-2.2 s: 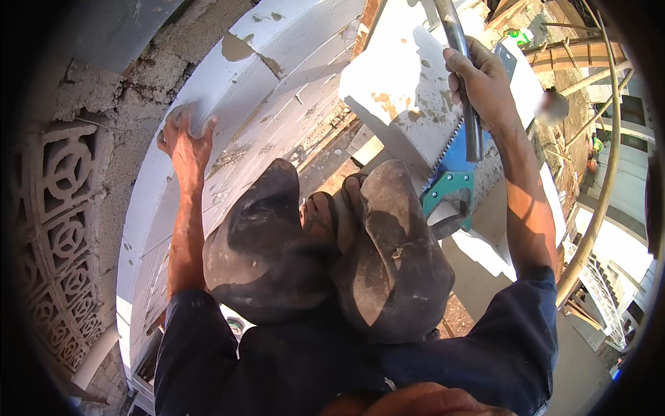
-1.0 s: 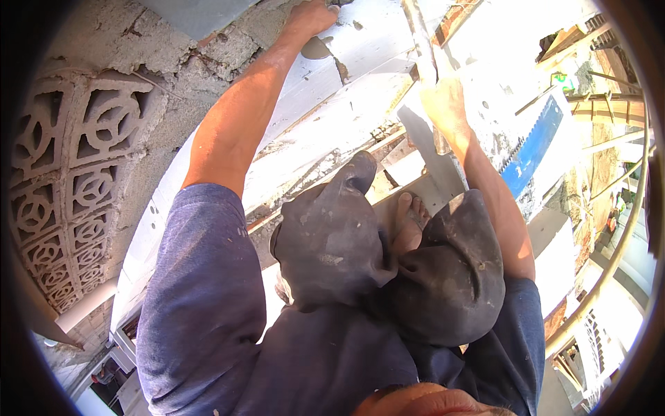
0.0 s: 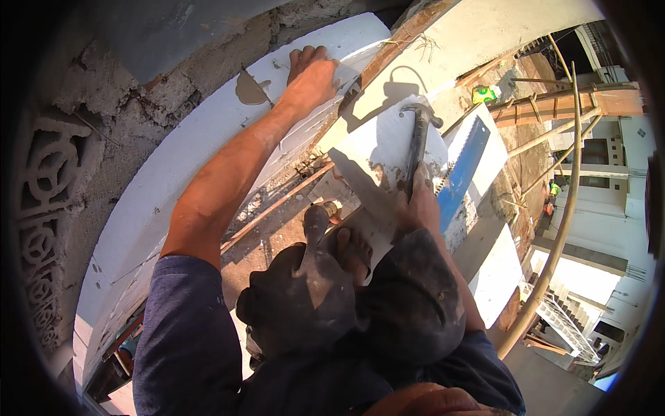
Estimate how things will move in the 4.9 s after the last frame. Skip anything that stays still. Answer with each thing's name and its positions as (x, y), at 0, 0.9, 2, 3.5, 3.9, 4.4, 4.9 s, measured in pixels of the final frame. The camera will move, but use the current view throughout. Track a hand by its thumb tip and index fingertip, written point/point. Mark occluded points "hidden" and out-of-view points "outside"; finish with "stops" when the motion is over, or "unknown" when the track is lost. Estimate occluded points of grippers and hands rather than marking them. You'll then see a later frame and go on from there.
thin white string line: hidden hidden hidden (147, 120) (114, 166) (179, 93) (213, 75)
left hand: (336, 82)/(337, 65) (398, 25)/(389, 27) (405, 100)/(407, 90) outside outside outside (414, 37)/(404, 18)
right hand: (403, 194)/(425, 163) (423, 48)/(422, 40) (402, 56)/(404, 59) (474, 15)/(476, 15) (473, 25)/(475, 26) (470, 33)/(471, 38) outside

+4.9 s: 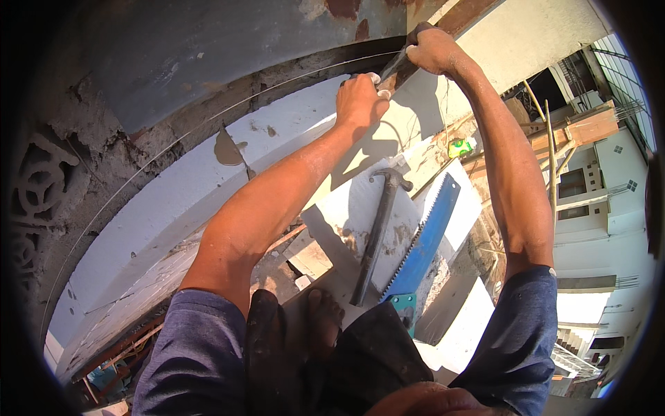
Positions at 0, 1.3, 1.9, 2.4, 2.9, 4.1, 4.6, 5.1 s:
thin white string line: (197, 129) (236, 111) (267, 94) (206, 115) (217, 118) (47, 328) stops
left hand: (387, 102)/(379, 82) (434, 68)/(420, 44) (445, 73)/(442, 63) (439, 67)/(432, 60) (431, 68)/(428, 70) (227, 299)/(236, 294) (217, 314)/(191, 284) (197, 311)/(218, 307)
right hand: (415, 49)/(418, 52) (424, 21)/(421, 15) (447, 29)/(444, 21) (458, 53)/(461, 54) (446, 53)/(453, 48) (379, 208)/(378, 203) (366, 202)/(357, 192) (349, 193)/(341, 183)

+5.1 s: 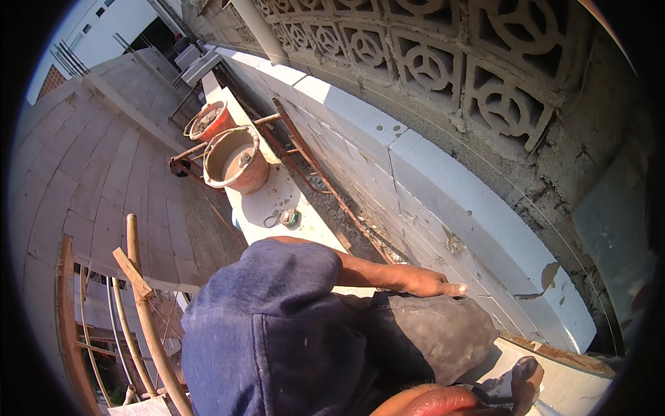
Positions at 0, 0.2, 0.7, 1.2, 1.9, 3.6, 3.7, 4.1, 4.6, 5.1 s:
metal claw hammer: (496, 403) (496, 403) (496, 403) (496, 403) (492, 405) (390, 373) stops
left hand: (466, 289)/(442, 294) (467, 293)/(444, 300) (483, 353)/(497, 323) (501, 351)/(506, 336) (507, 386)/(504, 376) (296, 351)/(321, 342) (287, 350)/(315, 342) (213, 370)/(275, 350) (241, 254)/(278, 236) (213, 244)/(242, 241)
right hand: (518, 371)/(526, 363) (521, 370)/(527, 362) (530, 337)/(530, 347) outside (500, 396)/(493, 402) (358, 388)/(358, 389) (357, 391)/(357, 393) (357, 400)/(360, 402) (331, 367)/(331, 370) (505, 290)/(502, 289)

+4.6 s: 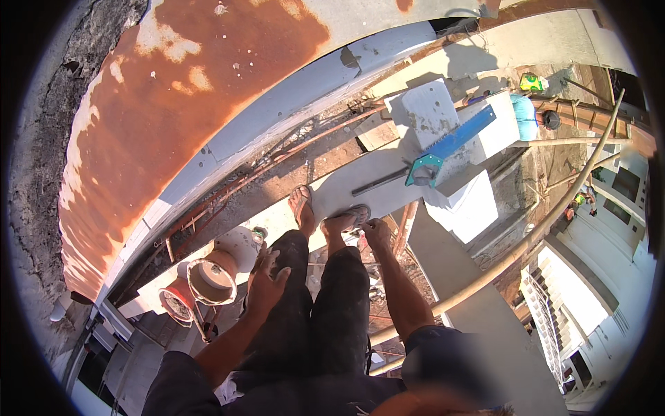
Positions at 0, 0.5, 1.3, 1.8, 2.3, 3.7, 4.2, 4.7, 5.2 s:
pale pink bucket of thin mortar: (213, 278) (213, 278) (213, 278) (213, 278) (224, 273) (209, 280) (230, 244) (313, 193) (340, 190)
wooden-handled trowel: (210, 269) (210, 269) (210, 269) (210, 269) (210, 269) (208, 273) (236, 242) (329, 208) (352, 215)
left hand: (289, 273)/(279, 252) (284, 288)/(282, 272) (270, 321)/(279, 318) (237, 299)/(240, 300) (215, 293)/(219, 296) (211, 291)/(213, 287) (239, 275)/(237, 269) (312, 229)/(311, 225) (346, 219)/(343, 211)
right hand: (364, 225)/(367, 224) (336, 131)/(335, 128) (263, 214)/(263, 214) (270, 231)/(267, 211) (257, 219)/(258, 203) (277, 251)/(284, 245) (286, 253)/(284, 250) (355, 239)/(354, 235) (382, 222)/(383, 219)

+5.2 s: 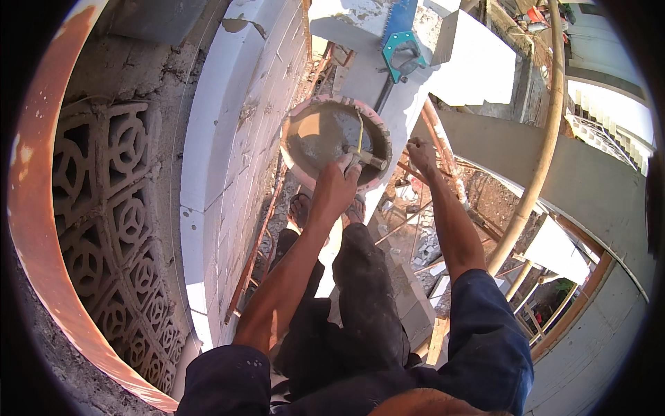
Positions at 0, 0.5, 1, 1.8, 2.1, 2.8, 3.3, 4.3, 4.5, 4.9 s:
pale pink bucket of thin mortar: (336, 144) (336, 139) (361, 133) (380, 122) stops
wooden-handled trowel: (364, 157) hidden hidden (383, 128) (409, 120) (406, 147) outside outside outside outside
left hand: (357, 166)/(350, 159) (373, 162)/(369, 154) (404, 152)/(399, 147) (339, 65)/(331, 60) (380, 103)/(369, 73) (192, 126)/(184, 119) (202, 131)/(192, 123) (203, 135)/(193, 127) stops
right hand: (409, 145)/(408, 142) (383, 110)/(390, 104) (420, 108)/(417, 94) (381, 137)/(391, 132) (424, 147)/(411, 126) (426, 170)/(413, 168) outside (229, 7)/(242, 0) outside outside

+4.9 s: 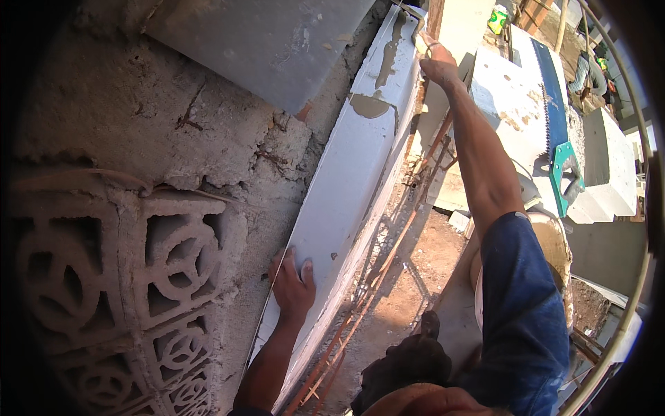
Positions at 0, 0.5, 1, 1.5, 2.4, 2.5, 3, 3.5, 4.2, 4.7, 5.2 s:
wooden-handled trowel: (418, 26) (418, 50) (437, 176) (536, 281) (388, 92) (370, 92) (386, 35) (384, 26) (539, 288) (550, 304) (408, 19)
left hand: (308, 263)/(292, 248) (310, 260)/(294, 245) (307, 246)/(293, 233) (302, 243)/(286, 229) (312, 249)/(296, 235) (308, 256)/(292, 241) (311, 262)/(294, 247) (308, 261)/(292, 246) (303, 243)/(286, 229) (300, 222)/(287, 219) (309, 234)/(293, 233)
right hand: (422, 53)/(424, 32) (428, 102)/(428, 74) (432, 230)/(443, 199) (536, 310)/(538, 299) (363, 97)/(366, 97) (335, 99)/(349, 100) (352, 29)/(359, 36) (366, 21)/(375, 28) (547, 317)/(548, 299) (582, 329)/(560, 311) (383, 37)/(401, 34)

